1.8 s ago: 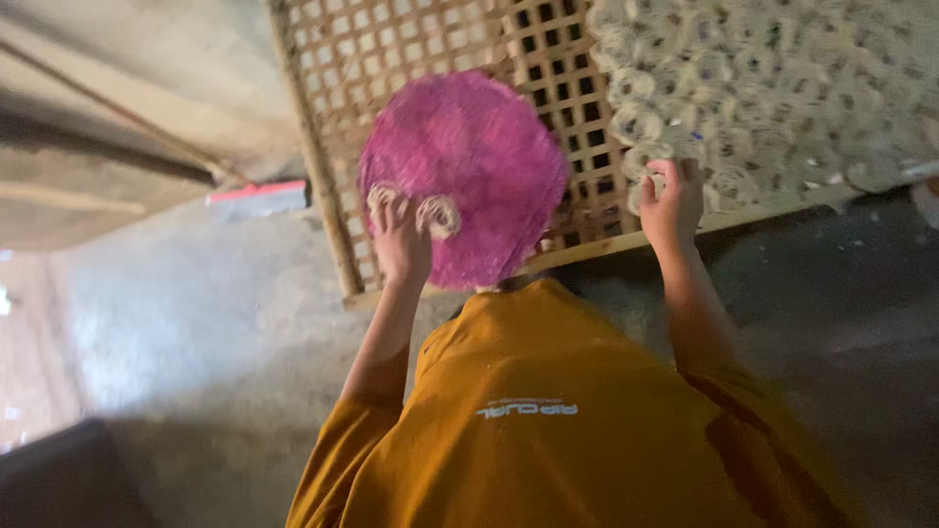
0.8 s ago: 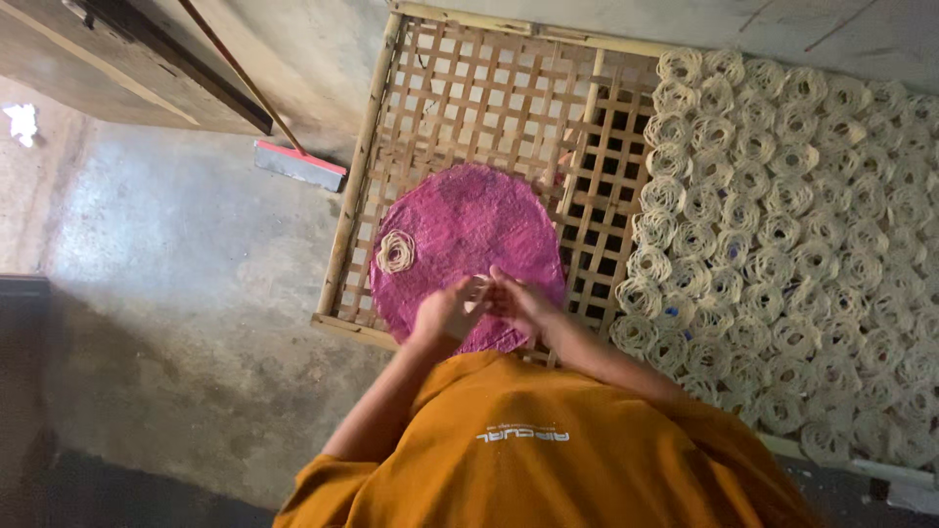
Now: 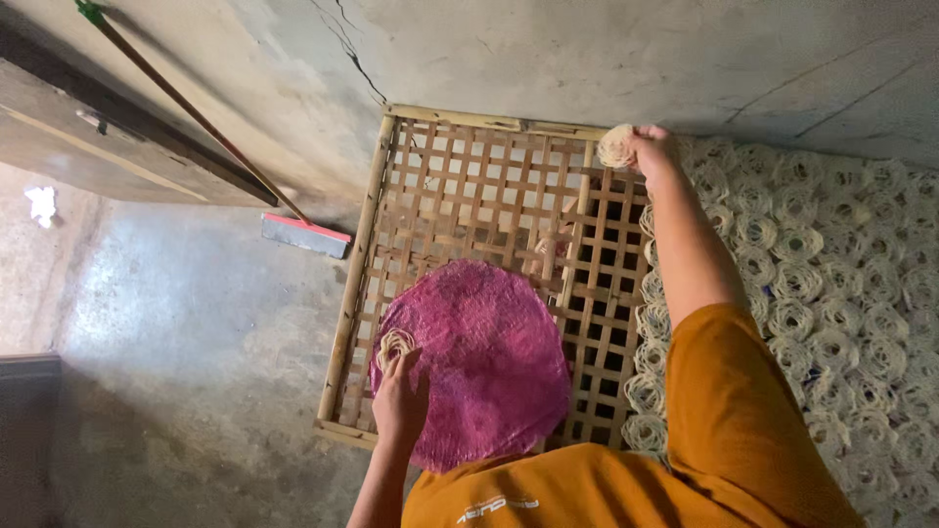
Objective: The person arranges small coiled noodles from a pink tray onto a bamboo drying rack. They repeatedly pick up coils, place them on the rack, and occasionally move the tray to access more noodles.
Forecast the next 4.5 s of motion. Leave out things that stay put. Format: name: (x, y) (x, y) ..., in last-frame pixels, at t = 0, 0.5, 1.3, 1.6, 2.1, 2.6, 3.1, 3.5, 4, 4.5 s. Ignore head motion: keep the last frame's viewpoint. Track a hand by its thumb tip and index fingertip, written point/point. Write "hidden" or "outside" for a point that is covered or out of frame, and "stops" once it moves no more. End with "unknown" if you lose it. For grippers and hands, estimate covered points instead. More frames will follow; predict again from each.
pink round mesh sheet: (472, 362) (472, 362) (474, 343) (477, 333) (467, 338) (463, 344) (461, 342) (495, 323) (735, 377) (793, 409)
coiled noodle nest: (395, 349) (394, 352) (391, 333) (440, 293) (527, 299) (619, 192) stops
left hand: (426, 371)/(418, 349) (407, 365)/(396, 350) (382, 322)/(388, 319) (415, 291)/(423, 294) (392, 279)/(396, 280) (382, 303)/(381, 286) (384, 317)/(374, 297) (427, 336)/(428, 327) (413, 322)/(409, 302) (452, 258)/(439, 255)
right hand: (622, 130)/(623, 125) (643, 140)/(656, 128) (449, 344)/(447, 335) (427, 313)/(439, 297) (533, 297)/(533, 295) (627, 172)/(631, 168) (639, 187)/(658, 176) (450, 319)/(443, 321) (815, 414)/(813, 409) unknown

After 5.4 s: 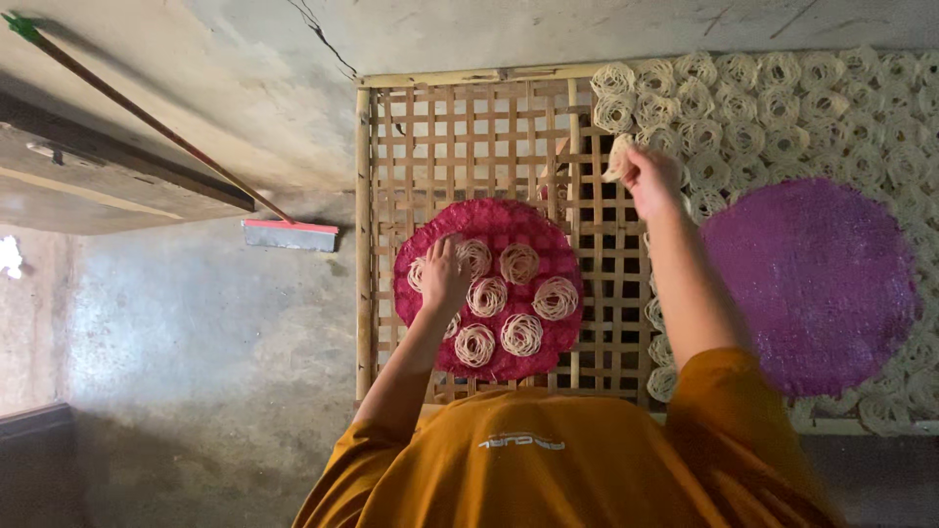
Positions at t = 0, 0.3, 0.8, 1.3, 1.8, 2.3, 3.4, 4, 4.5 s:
coiled noodle nest: (472, 258) (472, 258) (474, 258) (519, 266) (519, 256) (497, 250) (615, 175) (623, 178) (623, 178)
coiled noodle nest: (487, 296) (487, 296) (487, 296) (487, 296) (487, 296) (487, 296) (467, 282) (525, 257) (621, 222)
left hand: (465, 257)/(455, 235) (462, 257)/(452, 243) (476, 255)/(472, 256) (517, 264)/(521, 248) (496, 279)/(480, 257) (477, 269)/(476, 250) (467, 288)/(469, 277) (497, 246)/(521, 246) (530, 268)/(539, 258)
right hand: (625, 144)/(621, 143) (616, 129)/(621, 116) (593, 174)/(596, 164) (592, 214)/(586, 215) (522, 252)/(536, 249) (500, 245)/(507, 243) (627, 158)/(628, 146) (583, 198)/(585, 200) (627, 213)/(624, 222)

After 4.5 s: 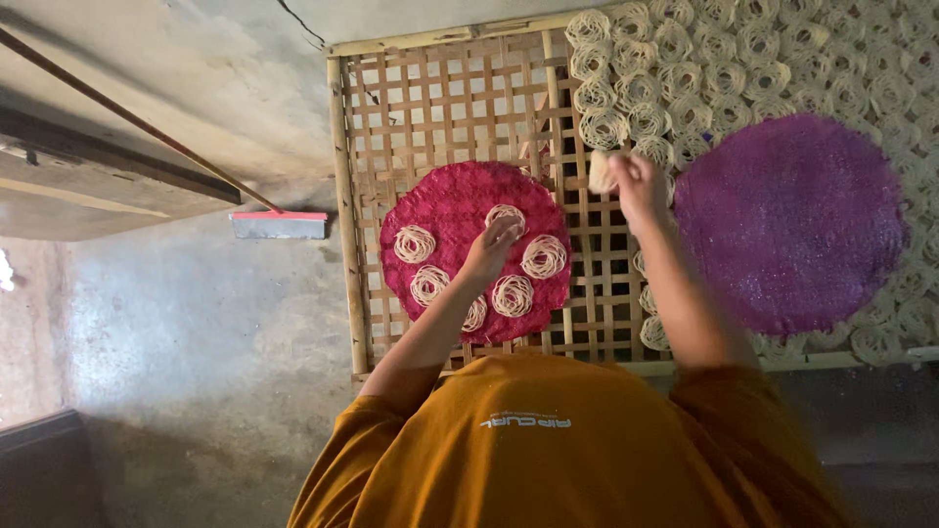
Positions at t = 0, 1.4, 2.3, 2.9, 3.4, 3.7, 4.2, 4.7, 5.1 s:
coiled noodle nest: (603, 172) (565, 196) (608, 165) stops
coiled noodle nest: (505, 221) (505, 221) (505, 221) (507, 222) (513, 231) (554, 250) (611, 200) (617, 206) (617, 206)
coiled noodle nest: (543, 257) (543, 257) (543, 257) (543, 257) (543, 257) (543, 257) (543, 257) (549, 266) (610, 257)
left hand: (515, 226)/(524, 216) (533, 199)/(543, 194) (500, 234)/(502, 222) (500, 214)/(489, 204) (509, 231)/(504, 231) (556, 274)/(545, 244) (529, 271)/(528, 243) (550, 264)/(542, 254) (547, 301)/(543, 277)
right hand: (608, 161)/(605, 171) (574, 187)/(569, 179) (618, 154)/(618, 141) (602, 170)/(616, 151) (541, 249)/(537, 250) (564, 245)/(559, 253) (618, 198)/(625, 177) (583, 255)/(585, 252) (611, 252)/(614, 251)

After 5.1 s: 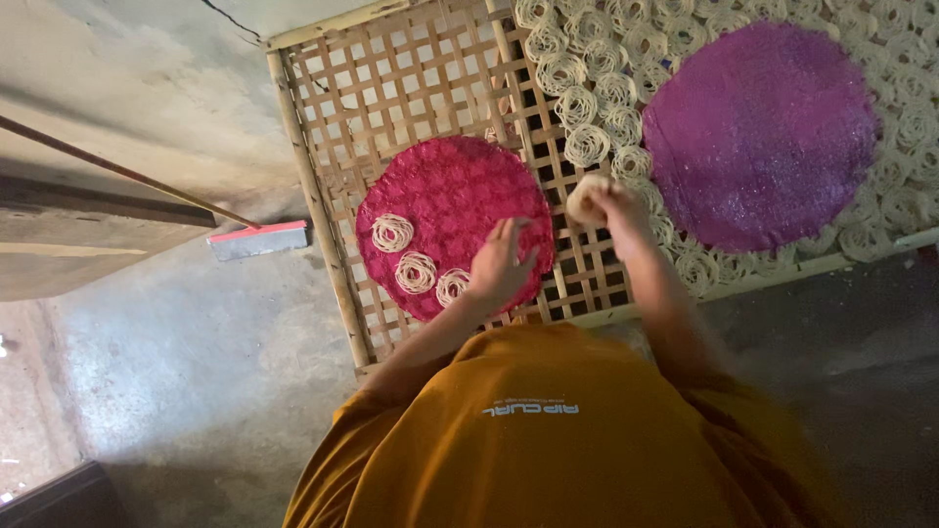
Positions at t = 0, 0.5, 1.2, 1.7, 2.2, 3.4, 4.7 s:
red round mesh sheet: (455, 227) (455, 227) (455, 227) (455, 227) (455, 227) (455, 227) (496, 229)
coiled noodle nest: (590, 199) (591, 179) stops
coiled noodle nest: (500, 263) (501, 269) (574, 263) (601, 216) stops
coiled noodle nest: (453, 287) (453, 287) (453, 287) (459, 301) (516, 309) (615, 255) (615, 255)
coiled noodle nest: (415, 271) (415, 271) (415, 271) (415, 271) (415, 271) (475, 294) (615, 290)
coiled noodle nest: (390, 232) (390, 232) (390, 232) (390, 232) (390, 232) (390, 232) (437, 256)
left hand: (533, 252)/(525, 229) (496, 267)/(482, 249) (528, 292)/(532, 273) (461, 299)/(454, 277) (506, 304)/(500, 286) (476, 301)/(475, 289) (405, 247)/(410, 245)
right hand: (589, 193)/(592, 192) (597, 181)/(613, 153) (572, 270)/(574, 262) (605, 223)/(611, 196) (526, 298)/(512, 299) (513, 301)/(497, 300) (455, 279)/(451, 268)

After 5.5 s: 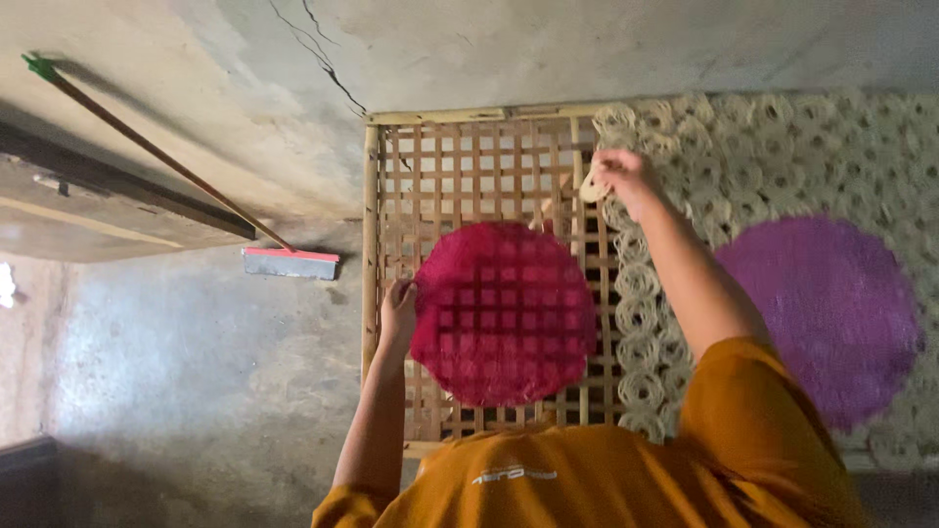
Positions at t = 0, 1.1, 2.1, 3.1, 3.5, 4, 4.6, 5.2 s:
pink round mesh sheet: (814, 315) (814, 315) (736, 310) outside outside outside stops
red round mesh sheet: (502, 312) (507, 318) (806, 339) outside outside outside stops
coiled noodle nest: (596, 183) (576, 138) (576, 138) (576, 138) (576, 138) (576, 138) hidden hidden
left hand: (415, 282)/(420, 282) (440, 295)/(449, 292) (622, 409)/(631, 401) (838, 398)/(847, 389) (897, 415)/(888, 401) outside outside outside
right hand: (591, 168)/(590, 152) (506, 279)/(496, 266) (888, 363)/outside outside outside outside outside outside

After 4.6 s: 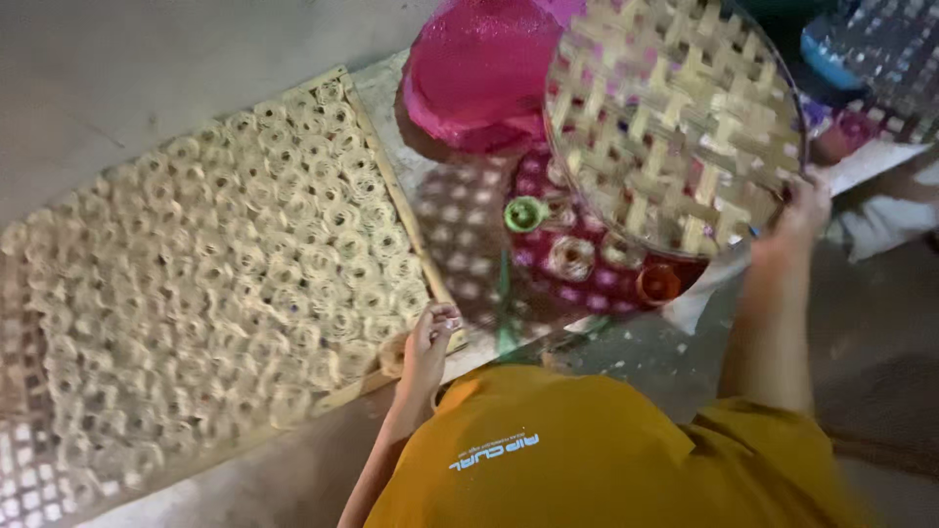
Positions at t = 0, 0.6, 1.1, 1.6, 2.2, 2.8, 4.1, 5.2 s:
round woven bamboo tray: (675, 120) (605, 41) (605, 41) (605, 41) (605, 41) (605, 41) hidden hidden
green plastic mold cup: (524, 214) (520, 207) (654, 282) (692, 211) (733, 134) (742, 141) hidden hidden
blue plastic mold cup: hidden (631, 106) (690, 125) (690, 218) (738, 109) (738, 109) hidden hidden
red mesh sheet with noodle coils: (587, 242) (587, 242) (587, 242) (587, 242) (580, 213) (586, 203) (113, 513) (30, 424)
left hand: (453, 319)/(457, 306) (533, 212)/(508, 182) (655, 315)/(664, 262) (660, 265)/(626, 196) (505, 228)/(488, 205) (512, 202)/(501, 196) outside outside
right hand: (788, 173)/(798, 160) (611, 117)/(625, 86) (673, 137)/(686, 117) (681, 237)/(676, 198) (710, 138)/(725, 119) (668, 138)/(675, 135) outside outside

